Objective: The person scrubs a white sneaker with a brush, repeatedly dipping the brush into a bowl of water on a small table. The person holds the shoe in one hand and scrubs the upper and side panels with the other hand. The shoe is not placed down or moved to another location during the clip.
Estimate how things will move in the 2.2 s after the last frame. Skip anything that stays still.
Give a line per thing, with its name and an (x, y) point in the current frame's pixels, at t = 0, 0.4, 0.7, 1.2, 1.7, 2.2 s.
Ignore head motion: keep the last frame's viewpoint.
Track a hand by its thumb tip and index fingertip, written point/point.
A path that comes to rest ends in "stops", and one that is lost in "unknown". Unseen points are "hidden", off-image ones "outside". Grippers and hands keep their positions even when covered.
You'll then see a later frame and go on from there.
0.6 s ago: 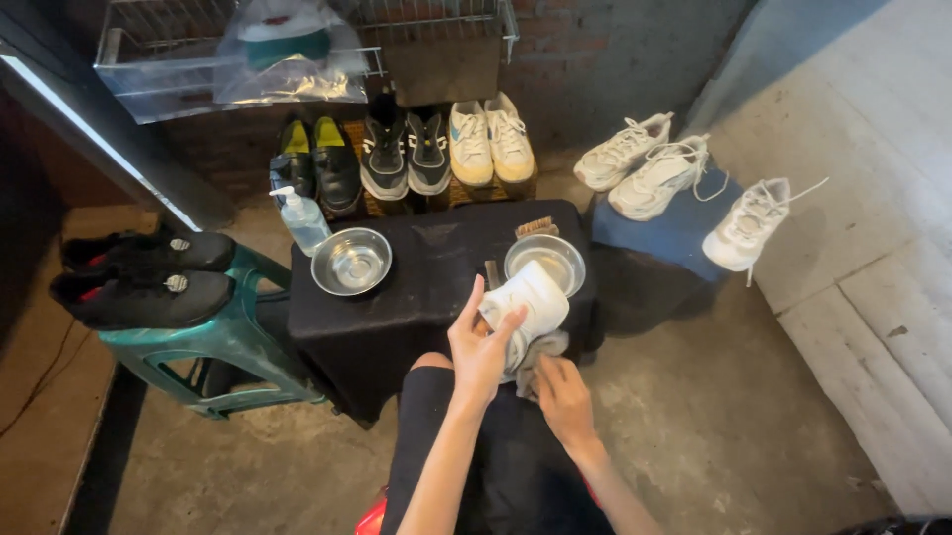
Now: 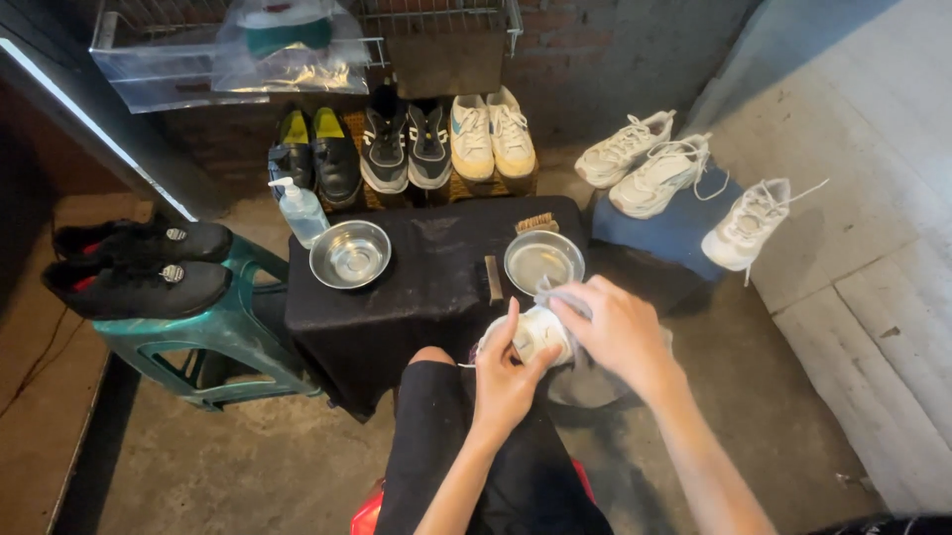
white sneaker: (533, 337) (545, 360) (557, 363) (547, 366) (545, 369) (518, 327)
grey cloth: (588, 364) (615, 382) (675, 351) (624, 380) (613, 392) (601, 477)
left hand: (557, 351)/(514, 301) (581, 389)/(544, 328) (581, 392)/(546, 329) (587, 403)/(554, 341) (584, 401)/(555, 340) (513, 340)/(471, 296)
right hand: (557, 306)/(556, 302) (593, 305)/(602, 315) (662, 314)/(650, 314) (606, 317)/(607, 313) (586, 327)/(592, 324) (546, 499)/(531, 489)

